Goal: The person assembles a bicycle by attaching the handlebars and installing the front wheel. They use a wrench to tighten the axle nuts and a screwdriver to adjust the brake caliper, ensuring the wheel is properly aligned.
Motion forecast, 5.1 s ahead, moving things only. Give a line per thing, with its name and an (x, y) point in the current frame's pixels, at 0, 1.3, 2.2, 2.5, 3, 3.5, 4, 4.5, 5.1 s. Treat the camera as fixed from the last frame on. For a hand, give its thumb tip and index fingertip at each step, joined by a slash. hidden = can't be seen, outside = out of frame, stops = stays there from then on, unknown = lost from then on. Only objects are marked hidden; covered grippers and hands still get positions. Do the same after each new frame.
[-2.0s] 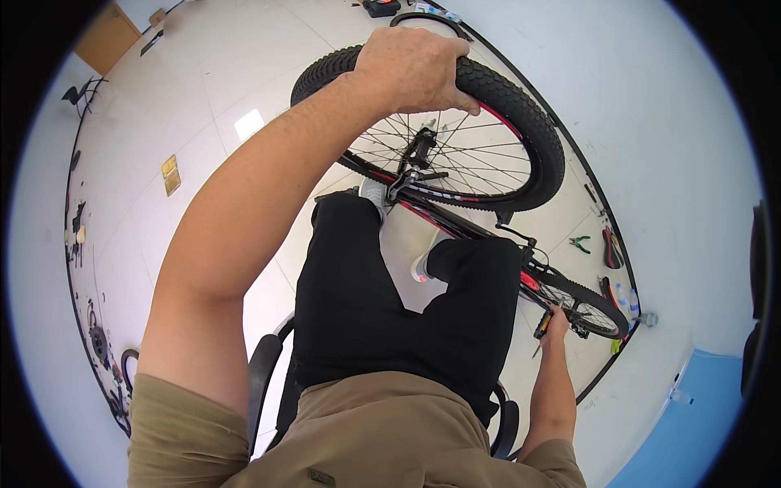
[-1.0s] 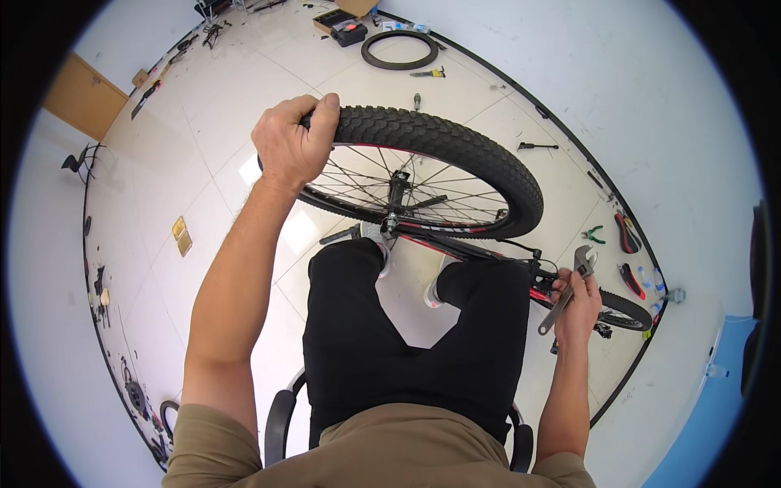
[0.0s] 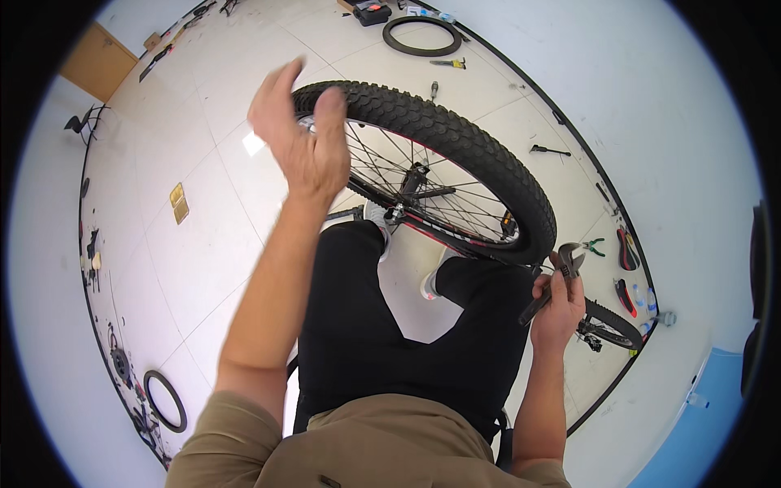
silver adjustable wrench: (553, 282) (423, 227) (419, 221) (423, 221) (409, 215) (414, 215) (426, 220) (427, 232) (427, 219)
black and red bicycle: (421, 205) (434, 193) (435, 192) stops
left hand: (348, 96)/(306, 68) (405, 217)/(402, 202) stops
right hand: (561, 270)/(557, 259) (439, 236)/(442, 227) (425, 226)/(442, 227) (437, 226)/(444, 228) (426, 223)/(429, 222) (429, 226)/(434, 222) (423, 228)/(428, 229) (429, 243)/(433, 249) (436, 228)/(453, 232)

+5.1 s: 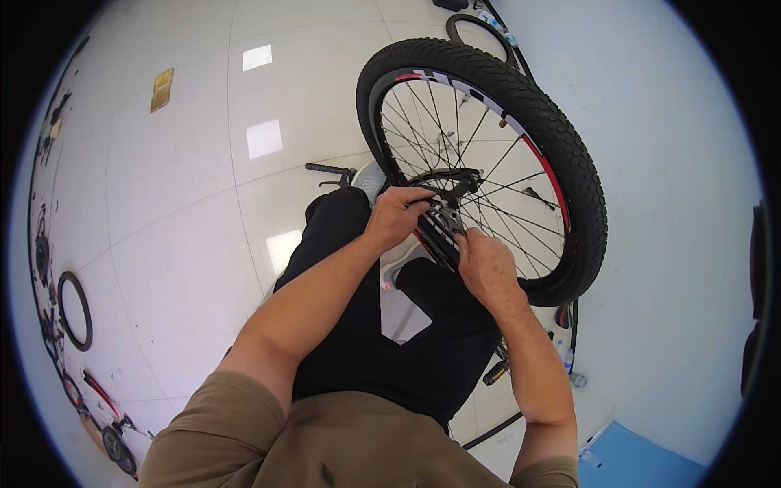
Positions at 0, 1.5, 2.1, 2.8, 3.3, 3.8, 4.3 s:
silver adjustable wrench: (453, 224) (442, 224) (442, 239) (453, 226) (446, 213) (448, 226) (437, 221)
right hand: (459, 237)/(471, 247) (439, 233)/(443, 238) (436, 250)/(433, 250) (464, 241)/(471, 248) (464, 231)/(466, 231) (454, 241)/(461, 243) (439, 234)/(443, 235)

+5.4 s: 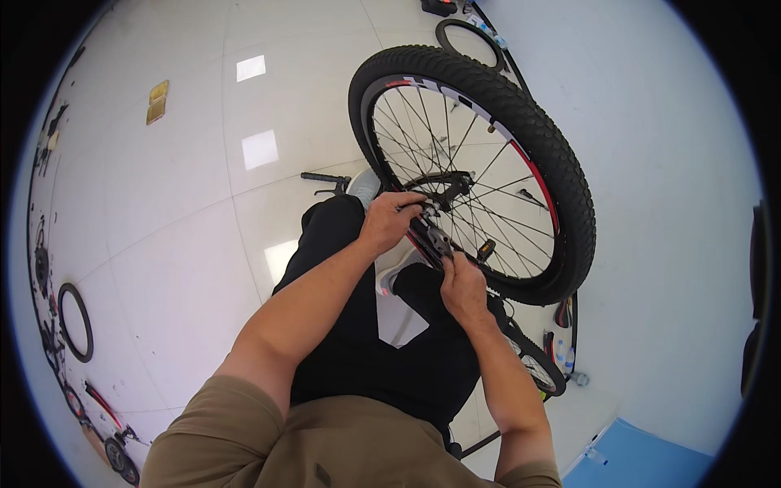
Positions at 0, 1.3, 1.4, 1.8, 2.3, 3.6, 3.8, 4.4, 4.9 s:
silver adjustable wrench: (442, 244) (440, 226) (441, 226) (444, 230) (438, 223) (443, 221) (441, 222) (441, 227) (444, 232)
right hand: (447, 259)/(450, 262) (456, 249)/(458, 249) (456, 248)/(460, 248) (453, 248)/(454, 241) (450, 242)/(452, 236) (454, 239)/(458, 238) (448, 240)/(450, 235) (443, 244)/(441, 238) (452, 249)/(453, 248)

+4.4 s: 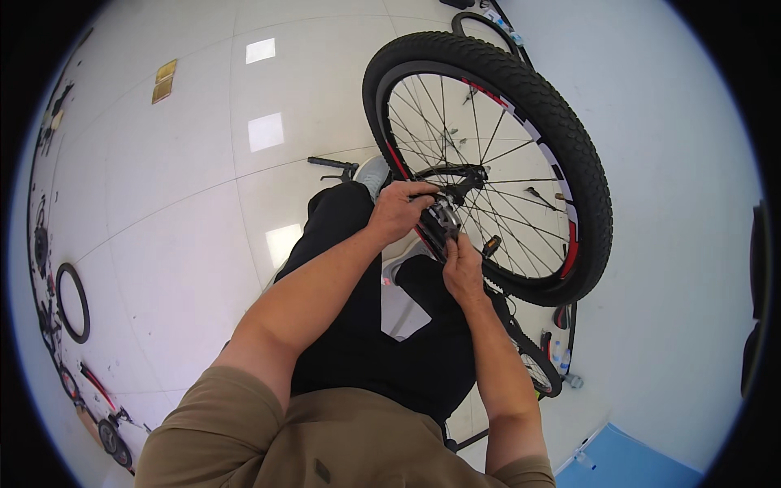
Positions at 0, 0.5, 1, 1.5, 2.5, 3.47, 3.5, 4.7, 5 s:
silver adjustable wrench: (449, 224) (452, 232) (455, 225) (454, 221) (459, 228) (452, 223) (453, 224) (432, 221) (448, 242)
black and red bicycle: (473, 194) (471, 194) (472, 195) (474, 194) (474, 195) (467, 196) (467, 196) (444, 202) (451, 198)
left hand: (429, 201)/(434, 191) (427, 199)/(432, 191) (428, 200)/(433, 190) (430, 200)/(434, 192) (445, 215)/(440, 188) (437, 216)/(437, 188) (437, 216)/(436, 188) (419, 209)/(415, 184) (425, 214)/(420, 184)
right hand: (450, 243)/(448, 237) (460, 250)/(461, 249) (468, 244)/(474, 249) (470, 244)/(473, 244) (471, 244)/(473, 246) (469, 249)/(469, 246) (469, 250)/(468, 246) (433, 239)/(437, 234) (450, 260)/(452, 252)

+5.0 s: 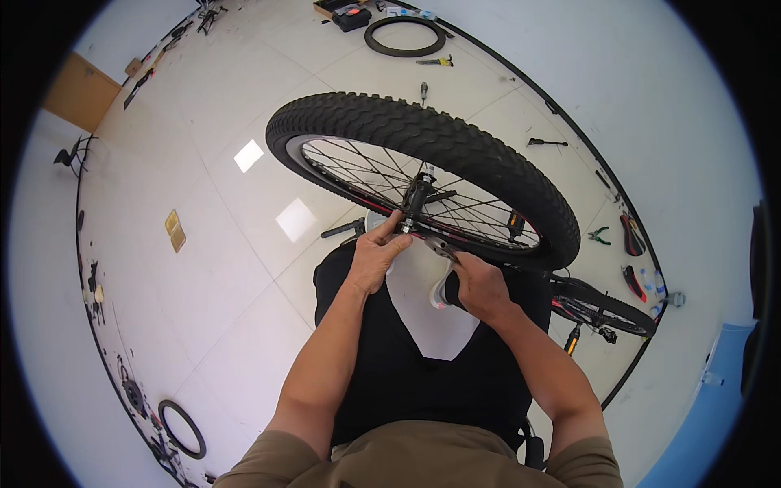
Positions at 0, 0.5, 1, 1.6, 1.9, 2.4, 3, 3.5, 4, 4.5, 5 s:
silver adjustable wrench: (445, 251) (432, 236) (425, 234) (426, 238) (427, 240) (554, 321) (605, 193) (503, 134) (475, 148) (487, 178) (483, 188)
black and red bicycle: (430, 210) (431, 206) (435, 203) (430, 210) (428, 212) (463, 207) (515, 194) (413, 240) (405, 249) stops
left hand: (411, 239)/(399, 214) (413, 239)/(403, 212) (416, 239)/(406, 210) (410, 241)/(399, 214) (402, 239)/(383, 210) (393, 108)/(380, 87) (445, 169)/(438, 138) (361, 207)/(356, 202) (366, 209)/(378, 218) (363, 210)/(384, 220) (366, 212)/(383, 222)
right hand: (456, 266)/(456, 258) (456, 253)/(458, 252) (450, 253)/(450, 250) (452, 261)/(450, 254) (452, 261)/(454, 259) (566, 348)/(560, 282) (612, 184)/(583, 175) (502, 145)/(504, 153) (464, 152)/(460, 156) (490, 180)/(478, 174) (506, 191)/(479, 183)

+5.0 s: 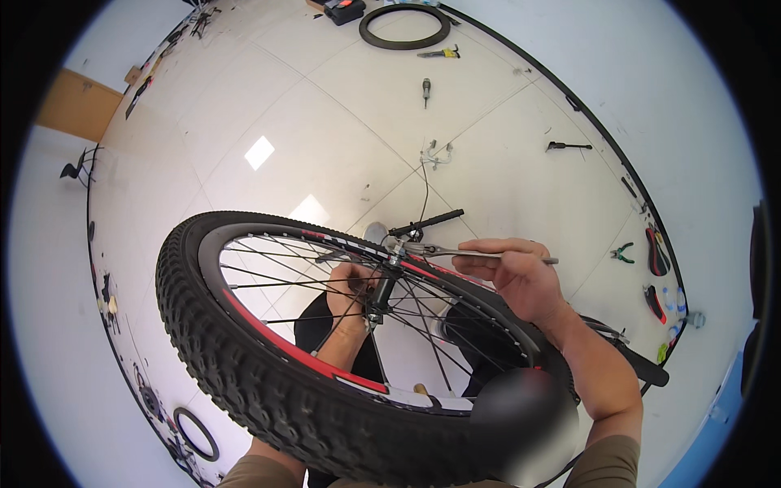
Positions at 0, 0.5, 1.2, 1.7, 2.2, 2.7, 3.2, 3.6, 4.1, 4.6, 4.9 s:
silver adjustable wrench: (476, 254) (457, 251) (422, 240) (383, 225) (435, 261) (356, 197) (415, 241) (431, 251) (444, 261) stops
right hand: (506, 259)/(471, 246) (506, 251)/(469, 244) (401, 252)/(401, 244) (361, 210)/(361, 206) (462, 284)/(472, 283) (354, 210)/(359, 200) (412, 223)/(420, 225) (445, 233)/(444, 252) (465, 269)/(460, 280) (463, 275)/(459, 285) (464, 274)/(464, 286)

